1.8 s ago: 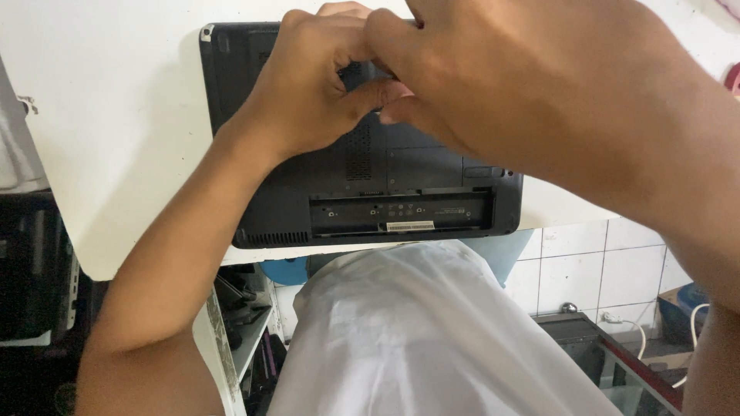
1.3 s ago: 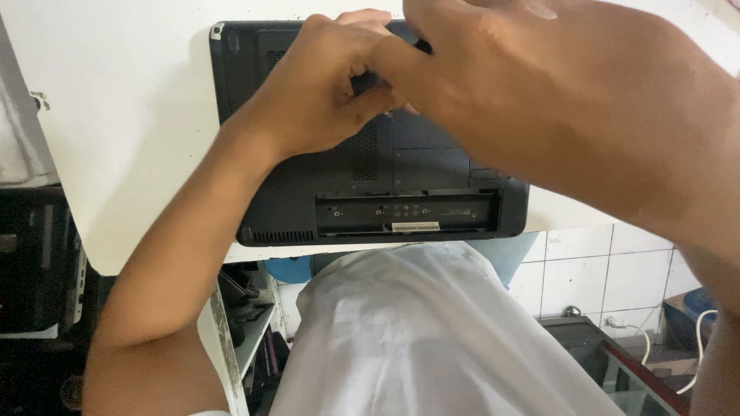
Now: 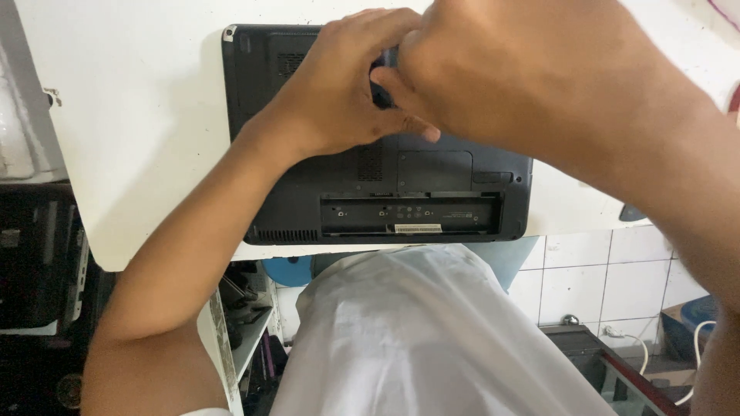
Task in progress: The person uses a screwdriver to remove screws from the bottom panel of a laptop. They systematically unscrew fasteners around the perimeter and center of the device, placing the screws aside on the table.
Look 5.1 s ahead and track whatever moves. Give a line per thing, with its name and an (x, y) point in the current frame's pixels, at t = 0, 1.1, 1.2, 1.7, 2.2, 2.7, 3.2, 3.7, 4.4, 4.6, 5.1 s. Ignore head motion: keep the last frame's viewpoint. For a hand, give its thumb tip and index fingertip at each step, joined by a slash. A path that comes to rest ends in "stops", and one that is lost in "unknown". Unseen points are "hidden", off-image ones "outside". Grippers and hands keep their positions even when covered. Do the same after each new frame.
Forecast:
orange and black screwdriver: hidden hidden (407, 83) hidden hidden hidden (399, 39) (397, 39) hidden hidden hidden
left hand: (447, 133)/(446, 56) (443, 118)/(418, 104) (422, 95)/(421, 87) (431, 131)/(414, 97) (447, 106)/(399, 100) (417, 98)/(403, 96) (411, 90)/(412, 99) (400, 87)/(399, 118) (428, 127)/(428, 109) (427, 91)/(383, 99) (448, 105)/(402, 99)
right hand: (431, 60)/(500, 91) (394, 83)/(511, 99) (411, 114)/(428, 39) (458, 56)/(499, 110) (389, 109)/(484, 93) (431, 75)/(421, 50) (447, 55)/(425, 65) (451, 50)/(431, 67) (448, 75)/(434, 74) (474, 60)/(453, 98) (479, 68)/(482, 108)

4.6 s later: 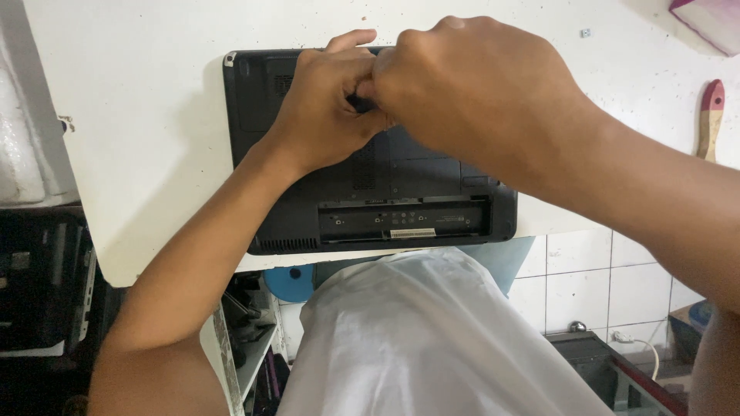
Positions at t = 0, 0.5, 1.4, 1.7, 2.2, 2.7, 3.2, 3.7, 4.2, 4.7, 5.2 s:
orange and black screwdriver: hidden hidden hidden hidden hidden hidden (470, 65) (593, 67) (487, 66) (393, 54) (382, 45)
left hand: (410, 103)/(370, 113) (430, 115)/(387, 112) (392, 107)/(386, 127) (415, 102)/(383, 115) (427, 118)/(389, 111) (426, 119)/(411, 118) (361, 88)/(394, 75) (366, 150)/(391, 114) (339, 80)/(353, 54) (338, 87)/(325, 67) (332, 88)/(319, 57)
right hand: (450, 74)/(434, 108) (455, 81)/(460, 117) (412, 90)/(425, 92) (408, 88)/(450, 109) (444, 86)/(445, 114) (471, 80)/(458, 112) (477, 71)/(511, 57) (638, 44)/(636, 45) (503, 65)/(521, 58) (412, 49)/(421, 44) (389, 61)/(406, 32)

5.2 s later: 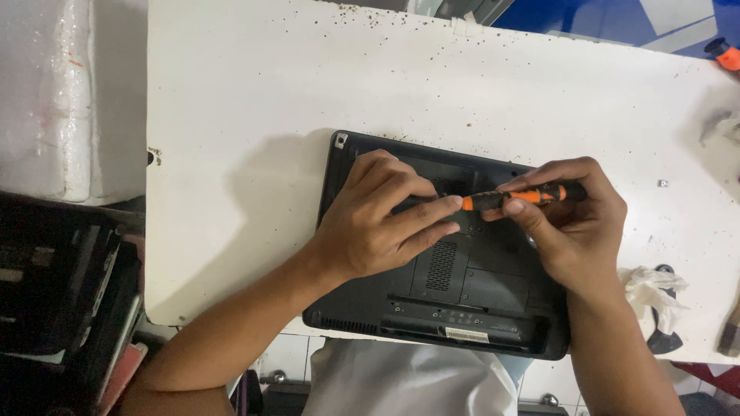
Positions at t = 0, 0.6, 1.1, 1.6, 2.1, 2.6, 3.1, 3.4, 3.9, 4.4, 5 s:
orange and black screwdriver: (515, 199) (513, 206) (535, 209) (532, 195) (512, 188) (483, 131) (379, 113) (363, 115) (346, 123) (350, 122) (336, 137)
left hand: (456, 224)/(457, 200) (430, 218)/(440, 218) (439, 206)/(443, 200) (431, 199)/(440, 182) (416, 191)/(424, 179) (388, 165)/(385, 140) (325, 135)/(342, 133) (322, 140)/(342, 139) (309, 157)/(336, 122) (339, 147)/(351, 124) (343, 193)/(323, 149)
right hand: (509, 204)/(533, 185) (514, 196)/(542, 202) (543, 207)/(575, 204) (533, 197)/(581, 194) (514, 191)/(569, 185) (466, 122)/(523, 94) (373, 117)/(371, 80) (360, 119)/(348, 87) (353, 127)/(352, 110) (353, 121)/(350, 110) (334, 123)/(397, 116)

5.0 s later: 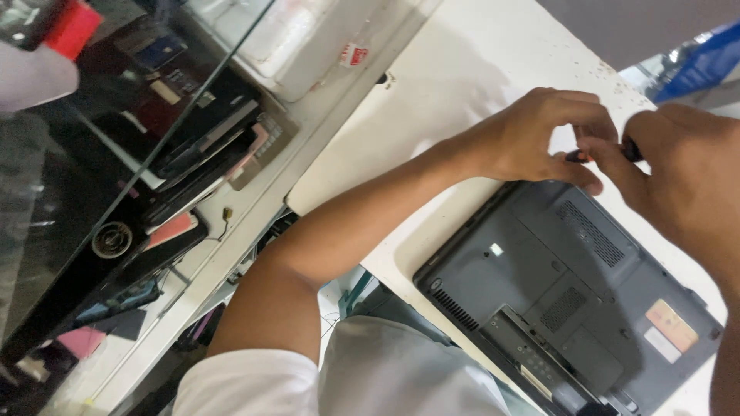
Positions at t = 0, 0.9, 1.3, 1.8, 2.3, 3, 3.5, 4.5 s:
orange and black screwdriver: (601, 153) (602, 151) (605, 150) (608, 147) (612, 145) (594, 153) (611, 139) (728, 304)
left hand: (606, 195)/(609, 155) (614, 189)/(590, 153) (608, 183)/(603, 154) (627, 163)/(600, 174) (609, 163)/(595, 171) (611, 183)/(590, 156) (604, 163)/(596, 171) (657, 274)/(682, 265)
right hand: (586, 142)/(648, 166) (608, 132)/(670, 165) (594, 134)/(639, 156) (581, 157)/(637, 152) (604, 161)/(631, 138) (613, 127)/(618, 167) (587, 151)/(630, 142) (738, 313)/(732, 305)

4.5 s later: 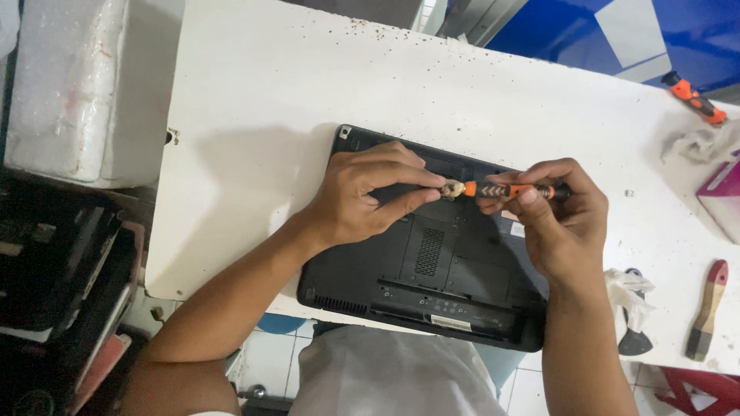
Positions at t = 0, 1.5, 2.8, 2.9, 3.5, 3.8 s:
orange and black screwdriver: (503, 191) (596, 388) (567, 400) (576, 408) (639, 345) (639, 336)
left hand: (436, 197)/(441, 182) (539, 367)/(539, 361) (516, 380)/(516, 370) (522, 407)/(529, 352) (487, 284)/(462, 218) (486, 292)/(464, 219)
right hand: (521, 191)/(522, 184) (601, 397)/(614, 402) outside outside (646, 340)/(640, 334) (644, 331)/(640, 327)

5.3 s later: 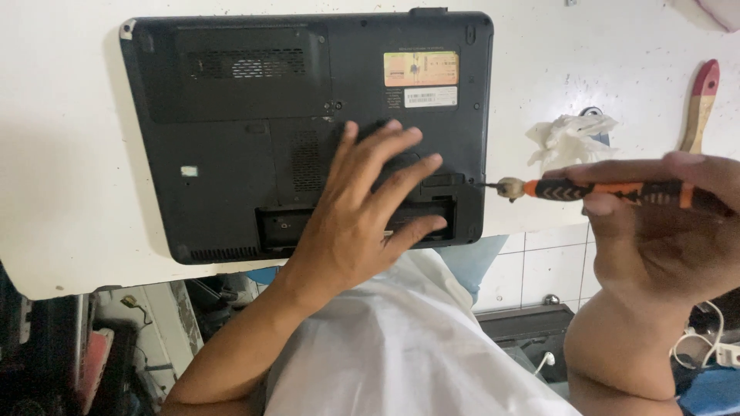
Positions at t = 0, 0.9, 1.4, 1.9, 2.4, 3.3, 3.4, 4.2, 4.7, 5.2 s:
orange and black screwdriver: (595, 191) (376, 75) (331, 95) hidden hidden hidden hidden hidden hidden hidden
left hand: (445, 220)/(437, 160) (310, 175)/(296, 166) (139, 179)/(138, 178) (331, 126)/(342, 74) (357, 101)/(322, 95) (343, 86)/(301, 93) (338, 81)/(287, 97) (351, 99)/(311, 109) (363, 133)/(347, 109) (375, 97)/(355, 82)
right hand: (594, 193)/(673, 162) (378, 77)/(384, 33) (340, 94)/(354, 72) (387, 81)/(319, 92) (373, 72)/(382, 109) (318, 80)/(357, 71) (369, 57)/(374, 100) (333, 91)/(330, 59) (312, 116)/(338, 76) (366, 106)/(376, 86)

